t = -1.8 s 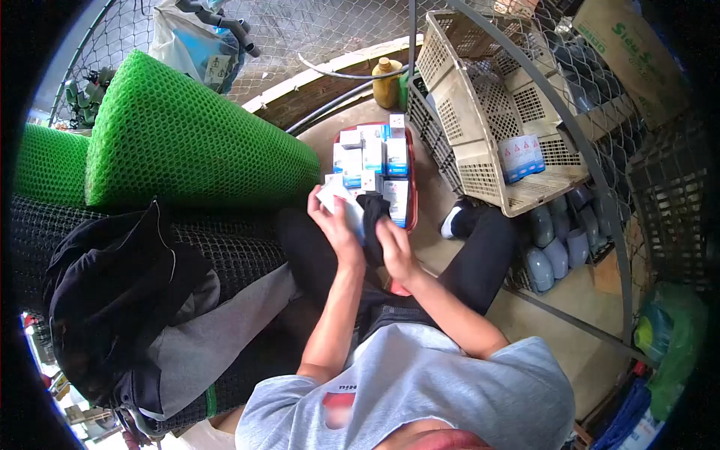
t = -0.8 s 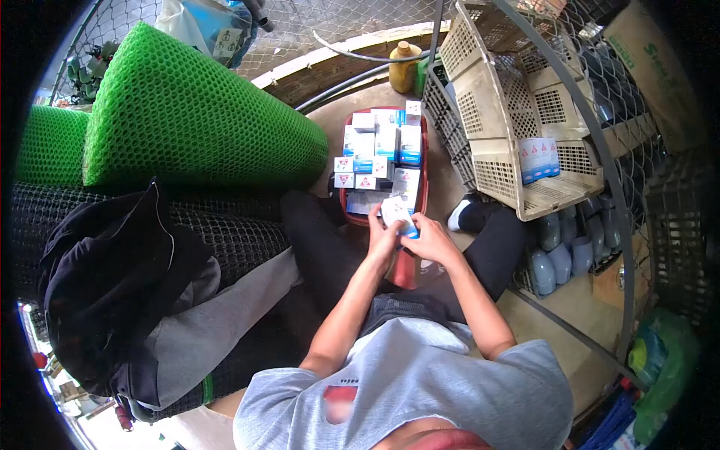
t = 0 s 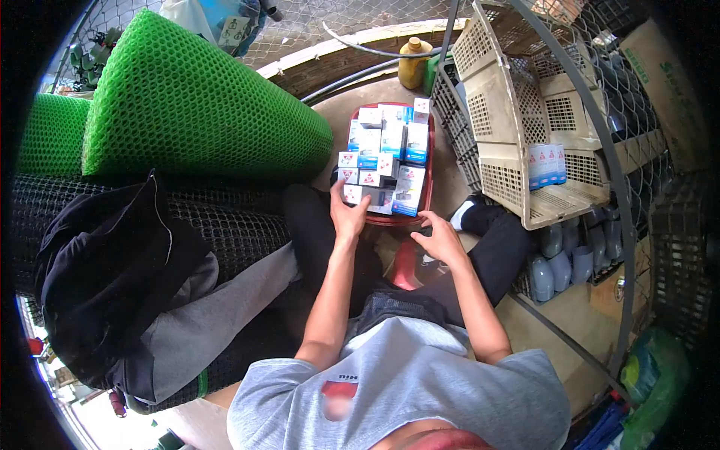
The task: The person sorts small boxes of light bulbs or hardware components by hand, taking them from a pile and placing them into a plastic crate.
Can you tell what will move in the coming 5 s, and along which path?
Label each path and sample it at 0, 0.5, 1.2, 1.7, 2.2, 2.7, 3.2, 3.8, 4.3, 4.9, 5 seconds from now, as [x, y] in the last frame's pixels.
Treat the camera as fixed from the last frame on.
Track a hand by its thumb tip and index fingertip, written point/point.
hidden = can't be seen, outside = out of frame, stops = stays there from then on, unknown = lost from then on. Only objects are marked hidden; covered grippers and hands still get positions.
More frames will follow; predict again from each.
black cloth: hidden hidden hidden [400, 235] [389, 223] [385, 224] [443, 216] [463, 216] [454, 224] [424, 216] [441, 225]
white and blue small box: [353, 196] [358, 152] [368, 141] stops
white and blue small box: [560, 164] [560, 164] [560, 164] [560, 164] [561, 165] [549, 152] [523, 223] [450, 249] [457, 202] [448, 220] [461, 214]
left hand: [368, 197]/[344, 180] [369, 147]/[338, 131] [376, 152]/[351, 135] [402, 218]/[406, 215] [384, 205]/[389, 204] [378, 206]/[383, 203] [431, 206]/[440, 191] [459, 230]/[484, 187] [443, 230]/[469, 205] [432, 204]/[436, 174] [441, 224]/[441, 191]
right hand: [415, 235]/[422, 213] [411, 239]/[419, 217] [412, 233]/[420, 211] [495, 170]/[491, 162] [526, 173]/[531, 149] [549, 161]/[567, 142] [559, 219]/[557, 189] [476, 225]/[458, 196] [478, 199]/[459, 185] [445, 213]/[463, 193] [469, 199]/[469, 191]

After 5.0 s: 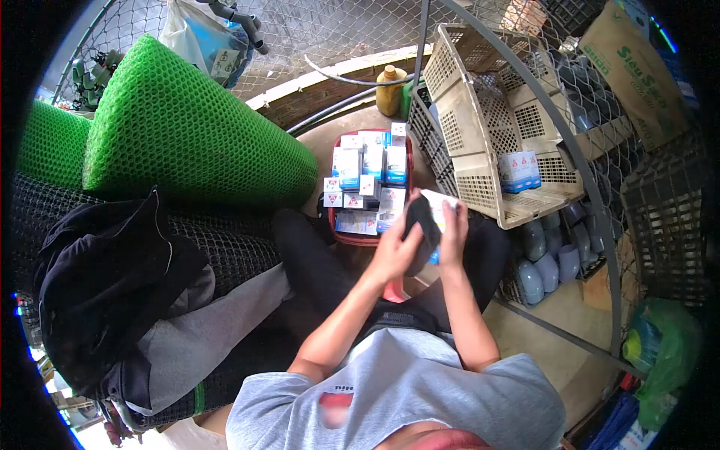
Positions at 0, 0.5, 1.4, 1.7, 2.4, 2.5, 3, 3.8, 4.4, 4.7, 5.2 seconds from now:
black cloth: [421, 231] [419, 216] [414, 224] [419, 220] [444, 235] [452, 240] [426, 248] [355, 230] stops
white and blue small box: [439, 219] [431, 227] [419, 256] [426, 257] [478, 213] [474, 207] [465, 183] [375, 158] [370, 154] stops
left hand: [420, 229]/[417, 200] [417, 223]/[413, 185] [418, 222]/[429, 209] [419, 222]/[440, 203] [447, 247]/[454, 217] [455, 252]/[459, 215] [423, 231]/[436, 223] [350, 231]/[358, 228] [354, 236]/[359, 237] stops
right hand: [444, 204]/[445, 198] [434, 210]/[444, 182] [407, 244]/[430, 196] [409, 258]/[426, 206] [492, 201]/[488, 187] [488, 200]/[469, 189] [429, 192]/[480, 166] [375, 156]/[398, 140] [373, 164]/[382, 145] [492, 125]/[487, 119] [504, 170]/[508, 152]

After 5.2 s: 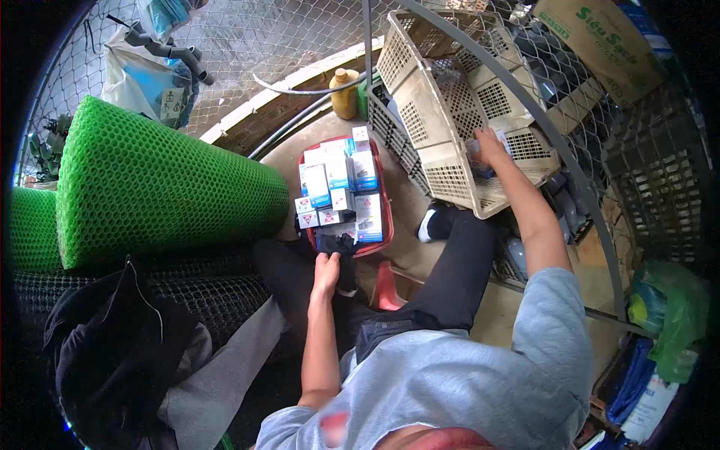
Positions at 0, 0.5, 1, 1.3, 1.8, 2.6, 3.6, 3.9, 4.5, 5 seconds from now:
black cloth: [339, 253] [339, 258] [396, 232] [357, 239] [372, 254] [367, 239] [404, 251] [381, 231] [383, 254] [323, 253]
white and blue small box: [499, 144] [496, 146] [439, 245] [401, 257] [393, 273] [391, 255] [390, 277] [400, 265] [395, 221] [371, 171]
left hand: [338, 252]/[341, 256] [335, 255]/[341, 257] [408, 245]/[410, 222] [369, 250]/[364, 215] [372, 260]/[376, 212] [366, 263]/[377, 213] [410, 247]/[418, 222] [387, 224]/[392, 214] [378, 247]/[388, 235] [315, 248]/[318, 234]
right hand: [476, 155]/[477, 136] [500, 149]/[506, 127] [469, 230]/[452, 198] [421, 246]/[409, 204] [397, 244]/[380, 214] [387, 243]/[387, 225] [388, 264]/[381, 239] [414, 239]/[401, 217] [373, 244]/[408, 200] [369, 163]/[389, 148]

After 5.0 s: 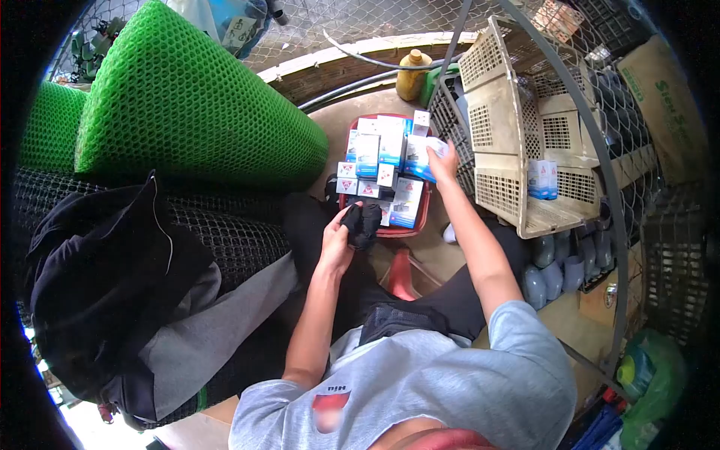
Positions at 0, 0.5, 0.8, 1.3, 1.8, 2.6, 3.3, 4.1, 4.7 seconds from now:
black cloth: [362, 224] [369, 230] [369, 231] [373, 211] [363, 219] [469, 214] [430, 223] [426, 224] [411, 231]
white and blue small box: [551, 180] [551, 180] [551, 180] [548, 181] [541, 171] [483, 217] [446, 221] [449, 220] [431, 246]
left hand: [356, 216]/[362, 203] [361, 219]/[366, 209] [361, 222]/[367, 211] [362, 197]/[369, 188] [347, 206]/[355, 198] [469, 240]/[485, 206] [439, 248]/[452, 221] [445, 228]/[446, 189] [439, 213]/[438, 180]
right hand: [426, 149]/[448, 141] [407, 172]/[414, 150] [426, 175]/[435, 150] [540, 161]/[549, 144] [542, 177]/[552, 155] [486, 213]/[489, 187] [454, 220]/[447, 190] [462, 220]/[468, 193] [433, 238]/[430, 212]

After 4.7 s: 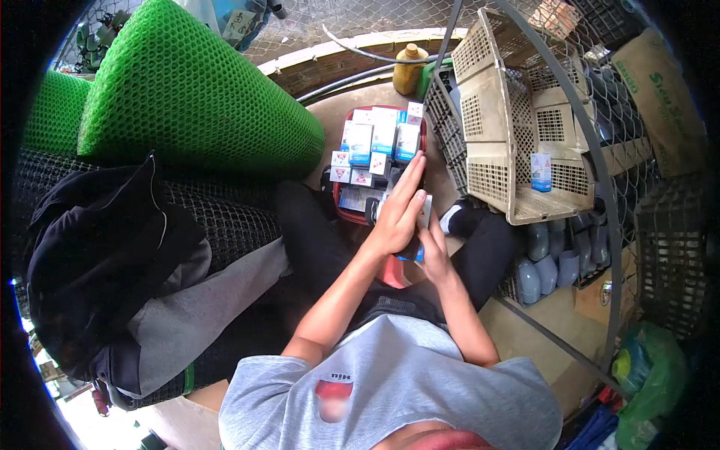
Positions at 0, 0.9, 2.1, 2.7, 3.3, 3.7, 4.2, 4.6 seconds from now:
black cloth: [396, 210] [389, 239] [376, 238] [369, 219] [433, 204] [443, 211] [424, 198] [395, 190]
white and blue small box: [419, 228] [417, 143] [406, 138] stops
white and blue small box: [541, 172] [541, 172] [541, 173] [540, 163] [458, 237] [434, 193] [430, 179] [412, 219]
left hand: [424, 193]/[423, 161] [385, 214]/[388, 201] [379, 211]/[386, 204] [371, 225]/[366, 193] [433, 209]/[433, 183] [445, 269]/[466, 254] [421, 222]/[418, 183] [404, 199]/[384, 160]
right hand: [420, 220]/[418, 196] [413, 141]/[440, 131] [528, 151]/[539, 142] [542, 164]/[552, 147] [504, 211]/[473, 194] [443, 195]/[425, 177] [444, 184]/[439, 165] [430, 208]/[424, 179]

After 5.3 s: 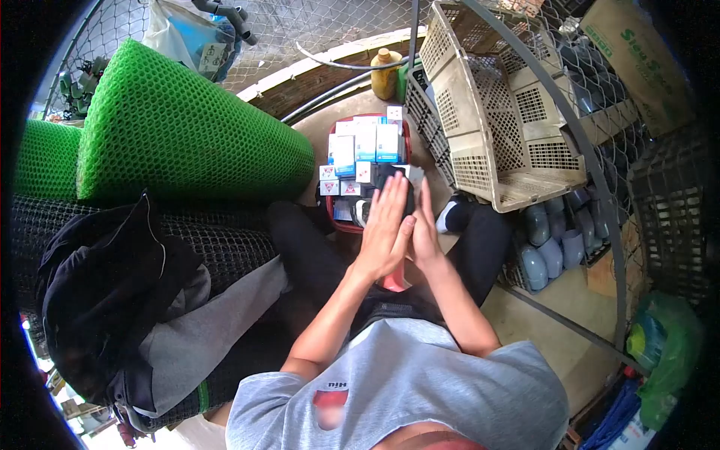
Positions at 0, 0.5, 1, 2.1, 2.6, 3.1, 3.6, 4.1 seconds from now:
black cloth: [393, 190] [368, 238] [370, 238] [398, 222] [546, 231] hidden hidden hidden
white and blue small box: [412, 189] [398, 190] [389, 174] [381, 175] stops
beige plastic crate: [499, 109] [499, 109] [499, 109] [499, 109] [499, 109] [499, 109] [503, 116] [449, 119]
left hand: [411, 220]/[403, 180] [362, 234]/[371, 214] [362, 241]/[373, 222] [360, 216]/[367, 195] [367, 223]/[372, 212] [369, 225]/[374, 216] [368, 227]/[375, 218] [367, 207]/[371, 201]
right hand: [416, 198]/[415, 178] [391, 188]/[419, 168] [374, 180]/[401, 167] [416, 227]/[417, 208] [567, 240]/[570, 235] [551, 230]/[555, 230] [529, 185]/[540, 185] [507, 187]/[537, 179]

